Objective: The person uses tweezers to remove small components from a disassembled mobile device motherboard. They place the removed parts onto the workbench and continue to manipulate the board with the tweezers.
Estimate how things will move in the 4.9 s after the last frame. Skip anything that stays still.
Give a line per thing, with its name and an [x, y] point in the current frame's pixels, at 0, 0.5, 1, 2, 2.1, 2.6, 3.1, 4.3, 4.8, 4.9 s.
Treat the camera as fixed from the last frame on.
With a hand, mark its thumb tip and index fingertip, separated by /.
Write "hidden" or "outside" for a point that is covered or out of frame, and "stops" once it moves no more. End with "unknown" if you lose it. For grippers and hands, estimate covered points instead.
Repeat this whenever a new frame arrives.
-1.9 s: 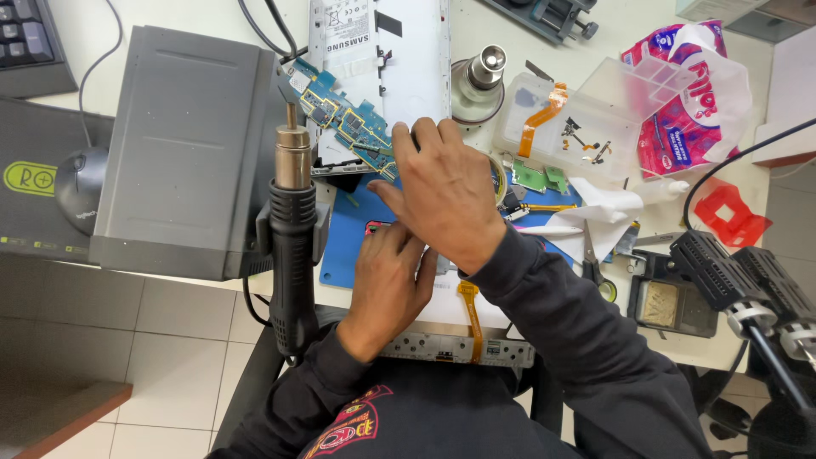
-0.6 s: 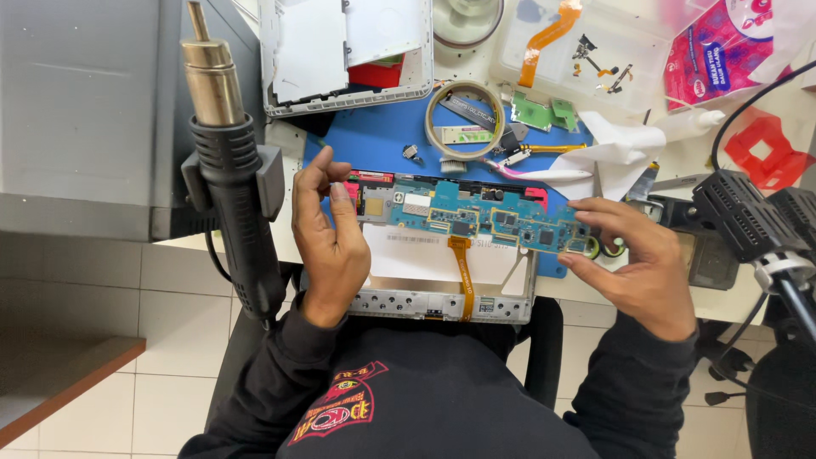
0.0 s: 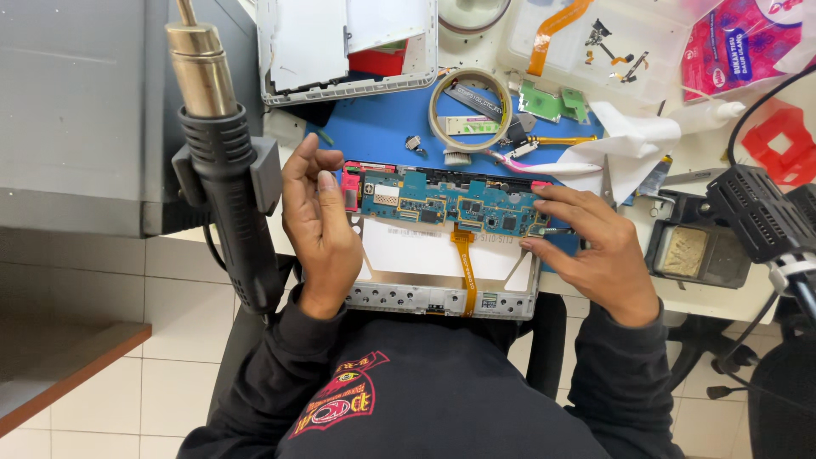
green-handled metal tweezers: [556, 231] [556, 231] [556, 231] [556, 231] [556, 231] [556, 231] [556, 231] outside [700, 276] [698, 276]
left hand: [324, 181]/[313, 140] [352, 179]/[343, 137] [356, 179]/[345, 140] [353, 178]/[342, 139] [351, 179]/[335, 139] [320, 186]/[306, 141] [326, 185]/[318, 143] [496, 226]/[505, 186] stops
right hand: [524, 237]/[532, 206] [526, 238]/[531, 209] [523, 236]/[531, 206] [522, 231]/[533, 201] [522, 231]/[533, 201] [521, 231]/[532, 197] [519, 229]/[530, 197] [714, 246]/[632, 209] [575, 243]/[579, 233] [571, 244]/[574, 234]

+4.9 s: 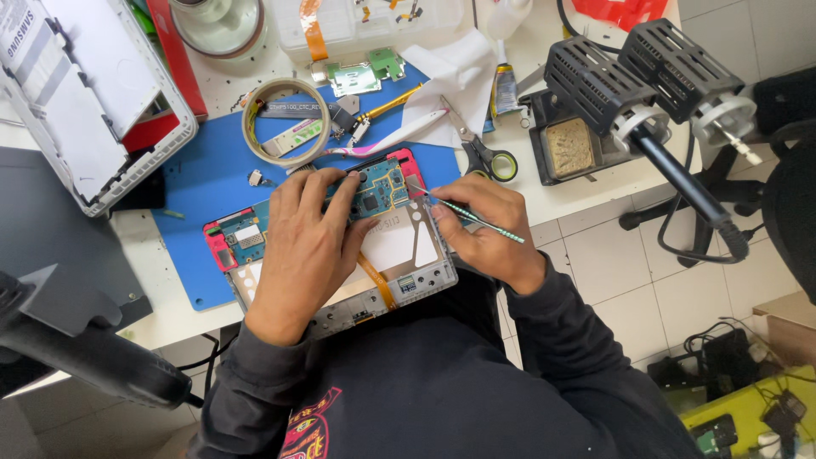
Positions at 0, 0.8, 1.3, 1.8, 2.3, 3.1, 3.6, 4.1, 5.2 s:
green-handled metal tweezers: [465, 213] [465, 217] [467, 217] [466, 219] [436, 218] [398, 208] [398, 207] [398, 204] [383, 201]
left hand: [372, 216]/[355, 177] [372, 213]/[355, 177] [372, 213]/[356, 177] [372, 216]/[356, 177] [357, 234]/[349, 212] [354, 240]/[342, 216] [359, 237]/[345, 207] [347, 226]/[337, 200] [336, 220]/[331, 196]
right hand: [434, 204]/[434, 193] [431, 203]/[431, 195] [434, 203]/[434, 196] [433, 206]/[433, 197] [405, 239]/[393, 211] [373, 210]/[365, 205] [369, 214]/[362, 199] [370, 214]/[363, 194] [359, 208]/[351, 203]

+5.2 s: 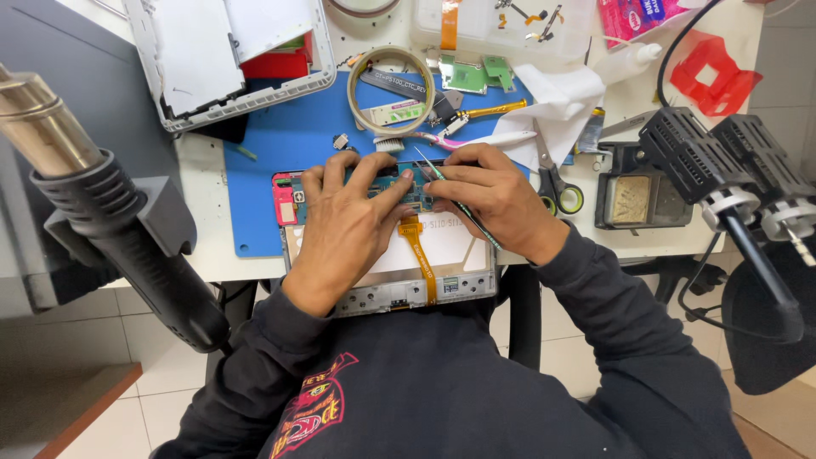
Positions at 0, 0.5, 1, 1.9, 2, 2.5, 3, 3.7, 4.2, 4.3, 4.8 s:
green-handled metal tweezers: [458, 199] [485, 194] [483, 196] [398, 232] [400, 228] [402, 216] [348, 212] [380, 213] [439, 213] [484, 218] [505, 204]
left hand: [408, 205]/[410, 180] [436, 203]/[413, 178] [432, 198]/[411, 179] [325, 232]/[338, 215] [314, 229]/[325, 212] [315, 232]/[318, 217] [275, 231]/[276, 209] [303, 224]/[314, 192] [352, 221]/[371, 184] [394, 228]/[422, 200] [446, 213]/[469, 187]
right hand: [434, 199]/[428, 192] [461, 196]/[459, 179] [458, 197]/[458, 184] [385, 230]/[373, 230] [386, 230]/[372, 230] [386, 219]/[371, 219] [344, 212]/[315, 214] [367, 217]/[349, 213] [424, 217]/[410, 210] [463, 218]/[450, 207] [492, 203]/[477, 198]

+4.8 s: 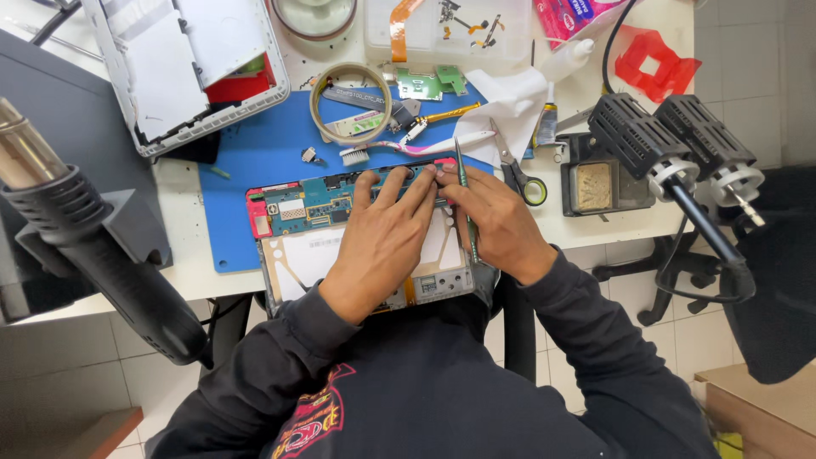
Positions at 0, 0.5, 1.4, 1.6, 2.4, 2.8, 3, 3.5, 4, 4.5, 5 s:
green-handled metal tweezers: [465, 198] [463, 196] [481, 196] [484, 204] [469, 219] [481, 219] [485, 219] [487, 216] [487, 213] [485, 216] [481, 217]
right hand: [454, 198]/[439, 194] [446, 190]/[443, 189] [453, 200]/[452, 193] [453, 206]/[455, 204] [464, 209]/[454, 210] [463, 214]/[461, 215] [460, 213]/[463, 214] [461, 211]/[464, 214] [459, 211]/[464, 211] [457, 214]/[462, 216] [453, 216]/[458, 216]

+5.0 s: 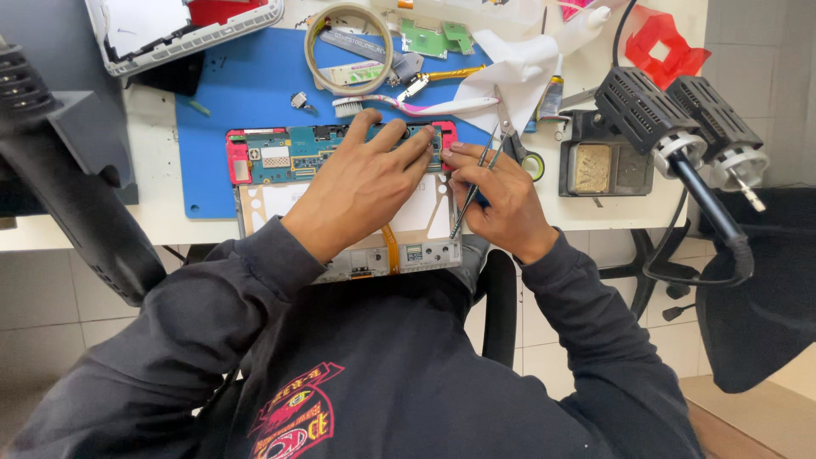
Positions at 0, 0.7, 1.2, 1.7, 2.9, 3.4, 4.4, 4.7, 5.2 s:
green-handled metal tweezers: [476, 182] [457, 183] [459, 174] [467, 168] [351, 135] [349, 140] [345, 135] stops
left hand: [406, 168]/[424, 151] [414, 165]/[426, 147] [405, 165]/[424, 143] [305, 174]/[308, 151] [254, 177]/[255, 164] [267, 178]/[254, 165] [269, 180]/[257, 162] [281, 175]/[271, 158] [284, 177]/[271, 156]
right hand: [447, 179]/[452, 179] [448, 180]/[445, 173] [455, 175]/[446, 163] [444, 172]/[442, 162] [325, 132]/[299, 122] [323, 139]/[299, 130] [322, 130]/[298, 121] stops

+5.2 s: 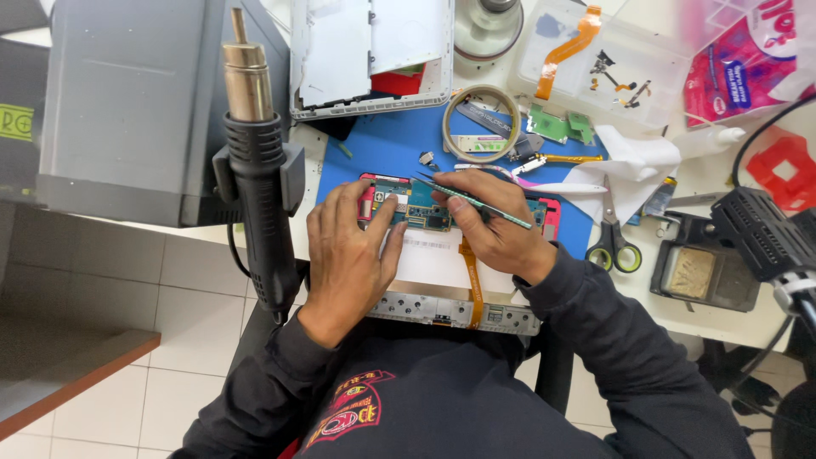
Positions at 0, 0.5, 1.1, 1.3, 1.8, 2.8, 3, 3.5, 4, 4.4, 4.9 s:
green-handled metal tweezers: [474, 201] [501, 209] [579, 238] [581, 231] [578, 232] [557, 230] [556, 229] [554, 228] [542, 228] [503, 205] [482, 190]
left hand: [400, 222]/[394, 201] [441, 212]/[435, 185] [416, 188]/[413, 167] [412, 184]/[413, 168] [416, 189]/[419, 174] [427, 206]/[422, 186] [427, 206]/[421, 185] [426, 207]/[421, 186] [421, 204]/[420, 183] [389, 196]/[401, 166] [417, 199]/[417, 177]
right hand: [451, 194]/[431, 179] [478, 203]/[473, 187] [553, 221]/[556, 203] [560, 217]/[560, 201] [556, 218]/[556, 202] [533, 218]/[536, 200] [532, 215]/[533, 202] [534, 210]/[533, 197] [520, 214]/[520, 202] [478, 196]/[478, 181] [461, 185]/[460, 171]

